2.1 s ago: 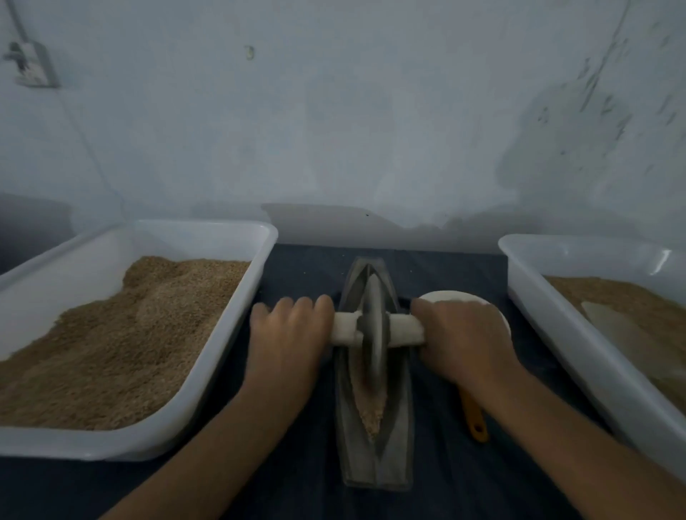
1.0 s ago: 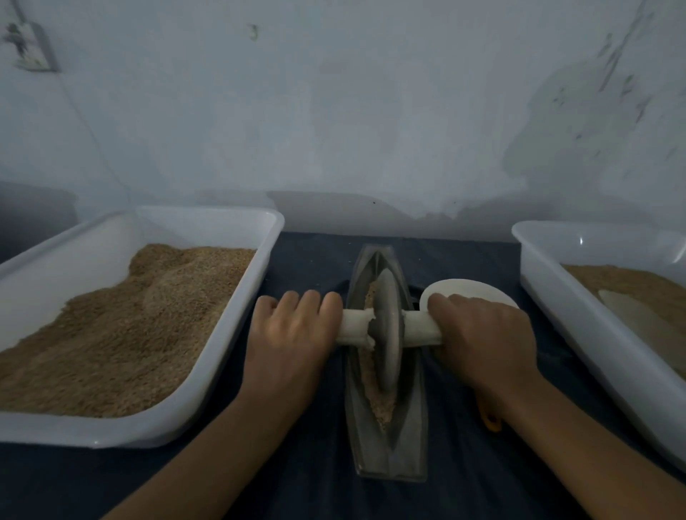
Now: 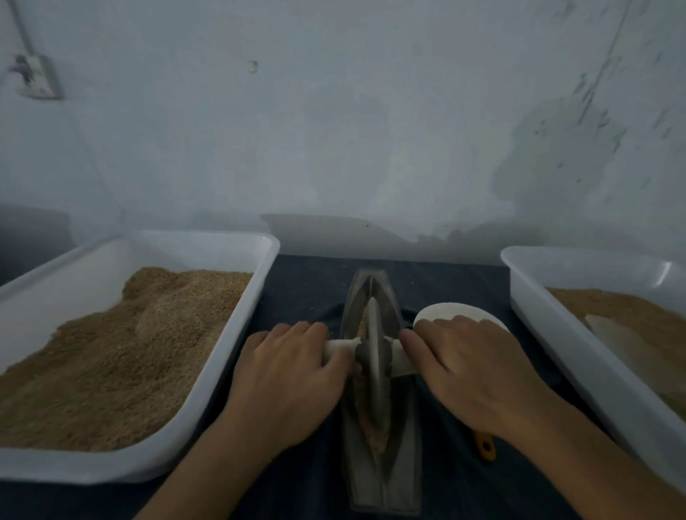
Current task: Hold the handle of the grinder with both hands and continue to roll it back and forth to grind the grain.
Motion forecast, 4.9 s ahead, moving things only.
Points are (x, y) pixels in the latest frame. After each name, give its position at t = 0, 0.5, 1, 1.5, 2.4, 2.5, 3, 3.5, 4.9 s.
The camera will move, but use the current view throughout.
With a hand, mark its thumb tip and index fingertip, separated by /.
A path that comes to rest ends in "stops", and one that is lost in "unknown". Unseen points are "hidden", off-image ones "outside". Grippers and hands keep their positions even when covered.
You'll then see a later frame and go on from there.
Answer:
grinding wheel with wrapped handle: (375, 357) (382, 321) (374, 319) (382, 365) (374, 348) (373, 314) (385, 374) (380, 319) (378, 302)
left hand: (341, 343)/(324, 359) (351, 292)/(336, 312) (334, 293)/(328, 309) (337, 338)/(324, 368) (337, 318)/(320, 349) (331, 298)/(324, 313) (336, 354)/(324, 381) (329, 287)/(331, 310) (328, 270)/(327, 295)
right hand: (408, 329)/(426, 366) (416, 297)/(426, 331) (408, 287)/(421, 323) (420, 346)/(434, 372) (410, 319)/(425, 354) (407, 282)/(423, 319) (428, 366)/(438, 375) (417, 298)/(424, 328) (419, 285)/(426, 305)

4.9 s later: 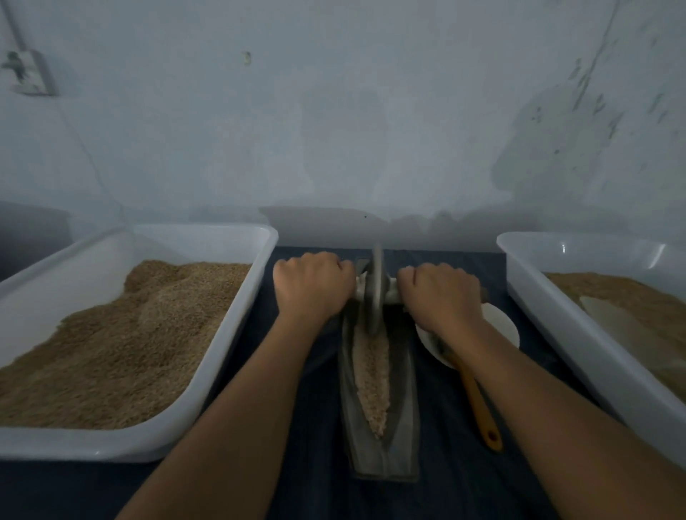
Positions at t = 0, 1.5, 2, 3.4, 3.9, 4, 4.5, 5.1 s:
grinding wheel with wrapped handle: (376, 288) (374, 291) (375, 332) (371, 339) (368, 335) (368, 349) (377, 301) (374, 286)
left hand: (327, 258)/(325, 283) (331, 270)/(327, 284) (337, 310)/(327, 337) (330, 320)/(319, 345) (328, 323)/(319, 342) (320, 338)/(317, 357) (334, 281)/(330, 296) (328, 266)/(327, 279)
right hand: (416, 271)/(424, 290) (412, 268)/(422, 298) (413, 305)/(427, 334) (418, 313)/(428, 342) (414, 311)/(424, 338) (418, 330)/(429, 350) (416, 284)/(425, 305) (415, 278)/(421, 283)

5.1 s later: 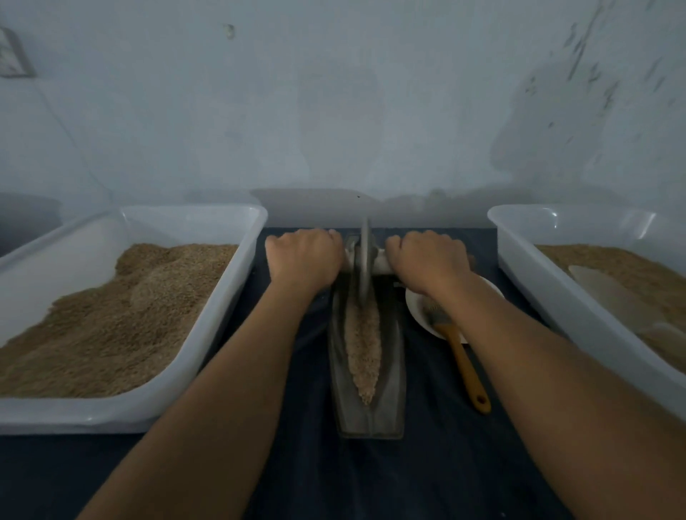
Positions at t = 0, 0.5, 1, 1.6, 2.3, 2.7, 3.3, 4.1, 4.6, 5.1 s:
grinding wheel with wrapped handle: (364, 261) (357, 319) (364, 292) (365, 263) (367, 265) (359, 319) (359, 290) (363, 303) (367, 265) (357, 309)
left hand: (318, 242)/(317, 255) (323, 301)/(314, 331) (329, 272)/(324, 285) (327, 236)/(323, 256) (331, 242)/(325, 257) (320, 302)/(320, 295) (322, 269)/(320, 297) (322, 282)/(317, 308) (330, 239)/(323, 263) (324, 291)/(312, 323)
right hand: (405, 252)/(410, 256) (400, 298)/(417, 320) (402, 266)/(412, 294) (406, 254)/(409, 257) (407, 248)/(414, 260) (401, 302)/(414, 315) (396, 259)/(407, 290) (401, 281)/(409, 305) (401, 238)/(411, 272) (396, 283)/(406, 306)

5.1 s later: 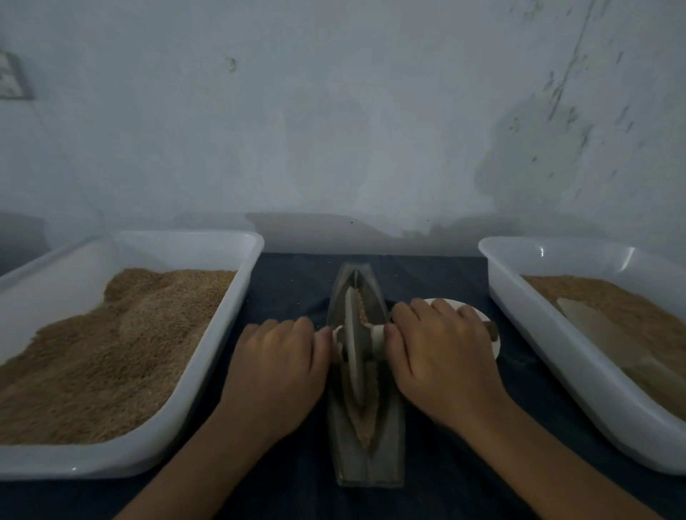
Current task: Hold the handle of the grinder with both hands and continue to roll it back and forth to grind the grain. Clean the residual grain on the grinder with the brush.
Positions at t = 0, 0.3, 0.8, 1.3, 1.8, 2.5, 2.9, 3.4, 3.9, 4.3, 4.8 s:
grinding wheel with wrapped handle: (355, 343) (362, 299) (360, 334) (362, 344) (356, 301) (353, 310) (333, 294) (318, 287) (304, 281) (307, 280) (311, 281)
orange-handled brush: (455, 389) (455, 389) (455, 389) (455, 389) (455, 389) (455, 389) (451, 379) (421, 272) (381, 303) (372, 287) (370, 283)
left hand: (322, 325)/(309, 357) (326, 274)/(317, 297) (326, 322)/(313, 348) (322, 335)/(319, 358) (321, 284)/(316, 301) (327, 285)/(312, 331) (298, 273)/(297, 329) unknown
right hand: (393, 318)/(403, 340) (395, 275)/(403, 305) (397, 313)/(404, 337) (402, 325)/(406, 344) (388, 274)/(403, 303) (495, 423)/(457, 390) (465, 403)/(444, 383) (418, 270)/(422, 269) (383, 279)/(393, 305) (372, 266)/(380, 292) (372, 263)/(374, 286)

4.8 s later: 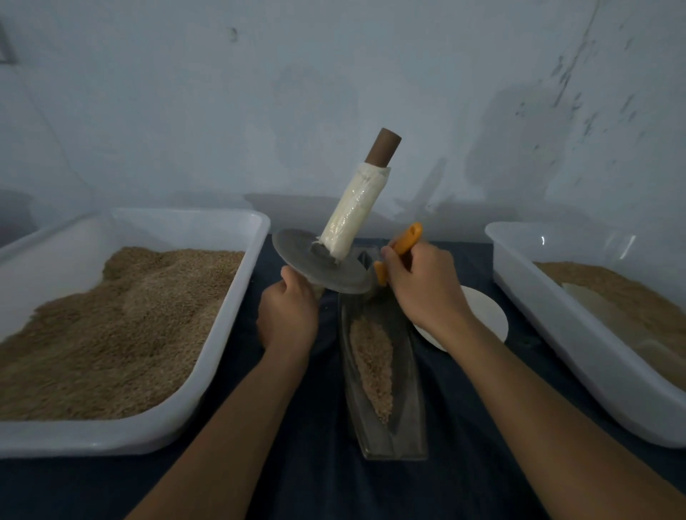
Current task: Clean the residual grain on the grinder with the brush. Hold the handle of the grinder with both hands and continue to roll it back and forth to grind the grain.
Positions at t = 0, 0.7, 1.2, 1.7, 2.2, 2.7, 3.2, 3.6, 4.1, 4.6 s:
grinding wheel with wrapped handle: (323, 262) (329, 263) (327, 261) (335, 265) (333, 267) (328, 268) (363, 294) (376, 303) (364, 276) (373, 323)
orange-handled brush: (388, 263) (409, 323) (415, 326) (415, 327) (405, 324) (461, 283) (462, 337) (464, 353) stops
left hand: (285, 264)/(313, 297) (288, 265)/(310, 301) (291, 263)/(317, 293) (295, 266)/(311, 304) (294, 268)/(310, 306) (283, 269)/(305, 306) (322, 265)/(320, 313) (339, 272)/(324, 316) (330, 251)/(312, 271) (332, 311)/(321, 318)
right hand: (386, 244)/(388, 267) (404, 277)/(421, 307) (412, 277)/(424, 311) (414, 282)/(424, 318) (404, 284)/(410, 319) (472, 251)/(464, 266) (477, 365)/(445, 333) (474, 300)/(457, 305) (404, 243)/(427, 272) (434, 293)/(448, 328)

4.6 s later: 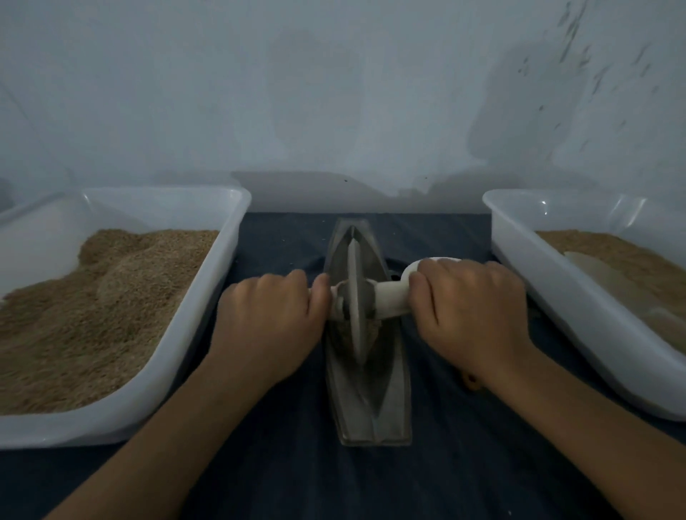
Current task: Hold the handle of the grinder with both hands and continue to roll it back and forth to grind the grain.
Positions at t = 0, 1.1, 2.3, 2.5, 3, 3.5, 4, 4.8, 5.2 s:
grinding wheel with wrapped handle: (357, 300) (360, 264) (360, 281) (355, 257) (361, 308) (360, 277) (357, 263) (356, 282) (358, 275)
left hand: (313, 289)/(303, 296) (314, 241)/(306, 259) (308, 268)/(299, 273) (308, 253)/(308, 262) (307, 300)/(301, 320) (311, 266)/(302, 278) (316, 233)/(300, 259) (305, 274)/(301, 282) (309, 257)/(305, 266)
right hand: (422, 265)/(438, 303) (411, 248)/(426, 262) (410, 250)/(426, 279) (408, 243)/(409, 256) (427, 271)/(440, 313) (406, 250)/(423, 270) (403, 239)/(417, 256) (409, 251)/(422, 282) (411, 242)/(424, 275)

